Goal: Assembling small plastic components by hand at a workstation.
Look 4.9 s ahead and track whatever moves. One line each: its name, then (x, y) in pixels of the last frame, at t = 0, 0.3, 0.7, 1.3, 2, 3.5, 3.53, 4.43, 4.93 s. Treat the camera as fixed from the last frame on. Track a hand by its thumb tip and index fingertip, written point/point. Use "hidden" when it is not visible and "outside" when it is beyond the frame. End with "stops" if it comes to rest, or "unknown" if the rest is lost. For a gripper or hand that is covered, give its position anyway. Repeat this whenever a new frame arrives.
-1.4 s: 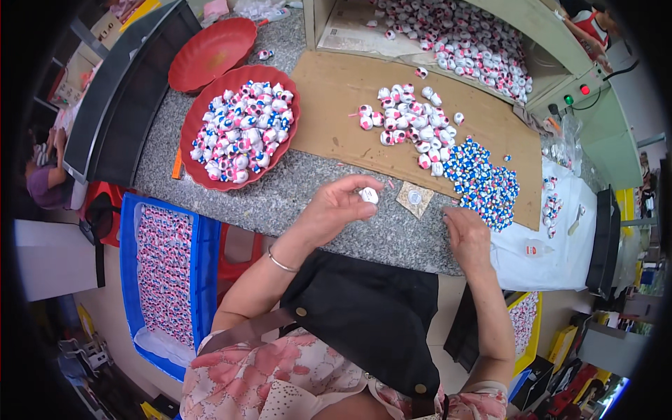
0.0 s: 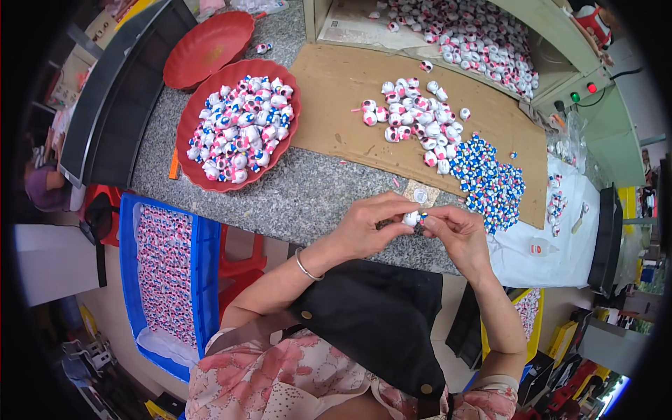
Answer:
white and pink plastic shell: (412, 218) (406, 231) (276, 129) hidden hidden hidden hidden hidden hidden
small blue plastic insert: (423, 215) (413, 233) (285, 121) hidden hidden hidden hidden hidden hidden
white and pink plastic shell: hidden hidden hidden (429, 157) (390, 202) (411, 216) (411, 217) hidden hidden
left hand: (408, 227)/(417, 209) (406, 231)/(417, 231) (291, 138)/(290, 116) (428, 166)/(432, 154) (387, 209)/(397, 192) (408, 223)/(416, 204) (409, 224)/(417, 207) (417, 174)/(417, 166) (419, 182)/(425, 166)
right hand: (424, 220)/(420, 213) (414, 237)/(412, 230) (472, 214)/(471, 206) (470, 213)/(466, 202) (472, 215)/(468, 206) (424, 218)/(422, 207) (423, 221)/(421, 210) (469, 202)/(466, 193) (458, 225)/(458, 218)

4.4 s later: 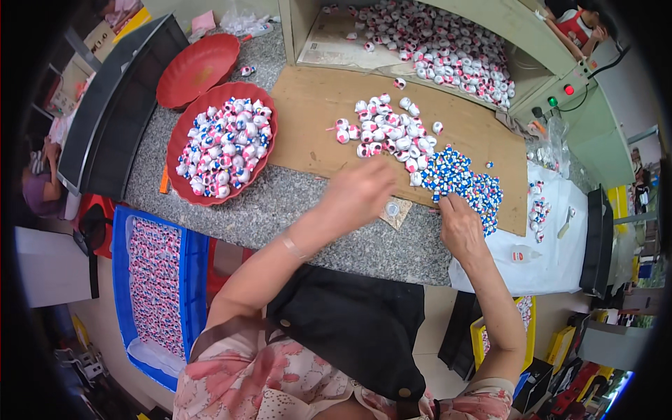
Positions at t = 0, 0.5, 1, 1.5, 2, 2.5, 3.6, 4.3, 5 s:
white and pink plastic shell: hidden (391, 181) (355, 212) (366, 209) (383, 233) (264, 157) hidden hidden hidden
small blue plastic insert: hidden (433, 232) (404, 209) (398, 206) (391, 235) (271, 149) hidden hidden hidden
white and pink plastic shell: hidden hidden hidden hidden hidden hidden (333, 200) (369, 211) (373, 240)
small blue plastic insert: hidden hidden hidden hidden hidden hidden (408, 213) (400, 206) (379, 238)
left hand: (388, 188)/(388, 179) (391, 195)/(396, 180) (354, 226)/(360, 204) (365, 222)/(368, 200) (380, 234)/(390, 228) (269, 166)/(270, 144) (332, 208)/(339, 191) (371, 222)/(373, 200) (372, 238)/(383, 233)
right hand: (445, 214)/(441, 205) (434, 236)/(434, 230) (410, 216)/(408, 210) (406, 211)/(402, 204) (392, 239)/(390, 229) (435, 206)/(434, 196) (416, 218)/(414, 212) (404, 212)/(402, 204) (385, 240)/(379, 230)

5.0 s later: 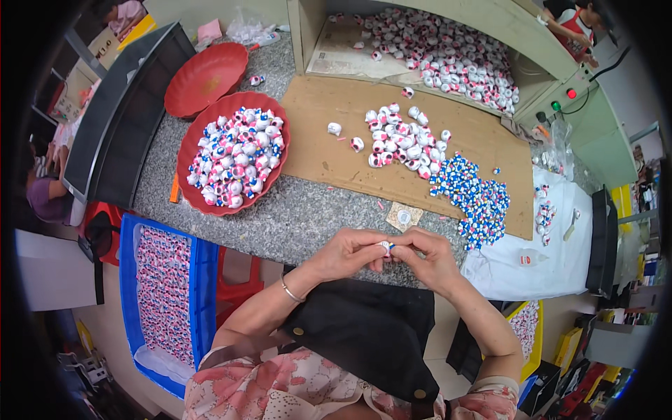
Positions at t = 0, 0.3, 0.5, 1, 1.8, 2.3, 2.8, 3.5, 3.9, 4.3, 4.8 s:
white and pink plastic shell: (334, 129) (334, 129) (330, 126) (338, 182) (357, 222) (373, 214) (396, 230) (277, 161) hidden hidden hidden
small blue plastic insert: hidden hidden hidden hidden (426, 212) (416, 219) (406, 227) (286, 156) hidden hidden hidden
white and pink plastic shell: (357, 144) (357, 144) (357, 144) (357, 144) (357, 144) (357, 144) (357, 144) (357, 144) (360, 143) (344, 194) (359, 229)
small blue plastic insert: hidden hidden hidden hidden hidden hidden hidden hidden hidden (442, 196) (407, 219)
left hand: (385, 246)/(395, 240) (273, 159)/(273, 133) (328, 144)/(334, 128) (348, 188)/(351, 170) (356, 234)/(357, 212) (374, 227)/(378, 206) (392, 240)/(398, 221) (282, 172)/(283, 150) (359, 149)/(360, 138) (345, 201)/(348, 186) (354, 233)/(364, 215)
right hand: (398, 248)/(392, 238) (437, 198)/(430, 189) (443, 200)/(434, 190) (438, 200)/(435, 191) (433, 216)/(431, 211) (417, 220)/(409, 212) (408, 231)/(403, 223) (448, 198)/(449, 189) (451, 205)/(444, 193) (442, 202)/(444, 198) (415, 220)/(410, 214)

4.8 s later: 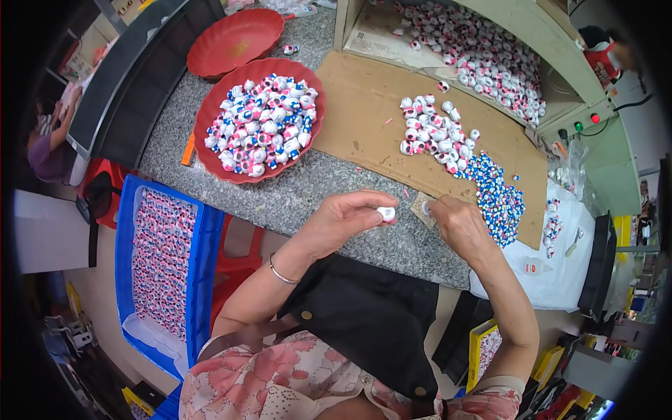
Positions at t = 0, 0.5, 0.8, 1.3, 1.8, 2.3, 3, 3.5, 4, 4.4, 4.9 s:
white and pink plastic shell: (386, 214) (411, 215) (421, 229) (343, 152) hidden hidden hidden hidden hidden hidden hidden
small blue plastic insert: (428, 211) (434, 214) (431, 230) (353, 147) hidden hidden hidden hidden hidden hidden hidden
white and pink plastic shell: hidden hidden hidden hidden (411, 148) (378, 187) (392, 195) (398, 203) (417, 220) (417, 224) hidden
small blue plastic insert: hidden hidden hidden hidden hidden (449, 205) (432, 207) (432, 207) (426, 218) (424, 227) hidden
left hand: (380, 218)/(391, 201) (409, 226)/(416, 205) (417, 236)/(429, 221) (344, 163)/(351, 144) (405, 154)/(407, 139) (378, 194)/(386, 177) (388, 200)/(398, 186) (398, 215)/(407, 196) (411, 227)/(422, 206) (414, 222)/(427, 221) (317, 121)/(321, 101)
right hand: (436, 213)/(432, 207) (435, 219)/(431, 211) (432, 235)/(432, 227) (451, 205)/(451, 193) (465, 190)/(464, 183) (454, 211)/(453, 204) (441, 216)/(435, 207) (437, 212)/(437, 203) (427, 222)/(423, 216) (425, 230)/(423, 220) (476, 224)/(475, 213)

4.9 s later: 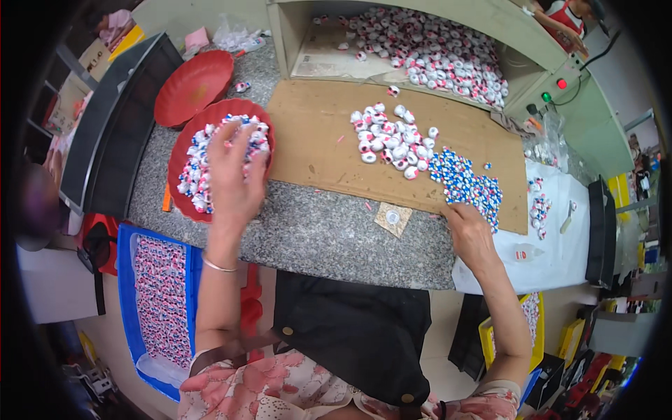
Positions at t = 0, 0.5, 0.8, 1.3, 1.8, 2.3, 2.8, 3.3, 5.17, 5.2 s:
white and pink plastic shell: (369, 156) (372, 155) (343, 200) (347, 225) (358, 218) (382, 239) (310, 190) hidden hidden hidden
small blue plastic insert: hidden (427, 206) (421, 208) (410, 210) (397, 213) (395, 236) (321, 183) hidden hidden hidden
left hand: (265, 155)/(265, 136) (376, 158)/(372, 147) (339, 196)/(352, 187) (342, 229)/(353, 212) (361, 229)/(363, 209) (381, 245)/(392, 229) (311, 198)/(315, 180) (345, 136)/(347, 122) (385, 244)/(398, 235) (385, 243)/(398, 238)
right hand: (451, 222)/(447, 212) (430, 209)/(428, 201) (432, 206)/(435, 204) (412, 221)/(406, 217) (406, 217)/(400, 210) (395, 241)/(391, 233) (436, 222)/(434, 213) (450, 201)/(444, 194) (397, 244)/(393, 236) (396, 246)/(391, 238)

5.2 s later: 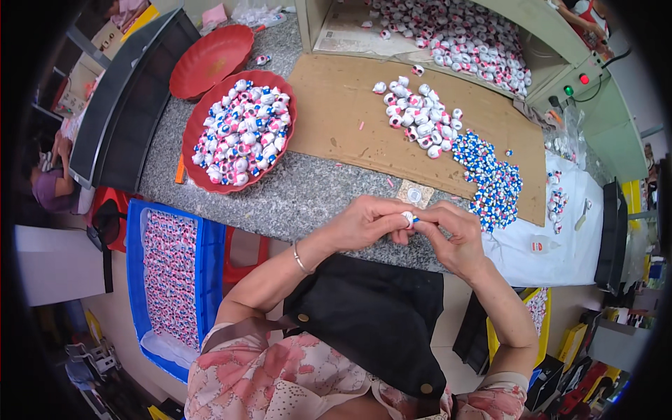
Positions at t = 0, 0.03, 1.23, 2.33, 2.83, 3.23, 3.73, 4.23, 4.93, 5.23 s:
white and pink plastic shell: (379, 87) (379, 87) (381, 97) (388, 194) (405, 216) (405, 216) hidden hidden hidden hidden
small blue plastic insert: hidden hidden hidden (422, 191) (415, 216) (410, 217) hidden hidden hidden hidden
white and pink plastic shell: hidden hidden hidden hidden hidden hidden hidden (392, 127) (373, 201) (372, 199)
small blue plastic insert: hidden hidden hidden hidden hidden hidden hidden (472, 206) (425, 198) (419, 194)
left hand: (406, 222)/(419, 214) (406, 221)/(420, 217) (382, 109)/(381, 95) (392, 207)/(395, 187) (404, 218)/(417, 213) (405, 215)/(417, 213) (286, 124)/(284, 101) (398, 138)/(399, 127) (373, 212)/(380, 191) (373, 213)/(376, 189)
right hand: (419, 223)/(415, 214) (417, 224)/(413, 216) (456, 219)/(451, 213) (425, 198)/(425, 187) (416, 222)/(414, 213) (411, 223)/(410, 212) (475, 212)/(472, 209) (473, 213)/(470, 206) (436, 205)/(434, 200) (426, 196)/(423, 192)

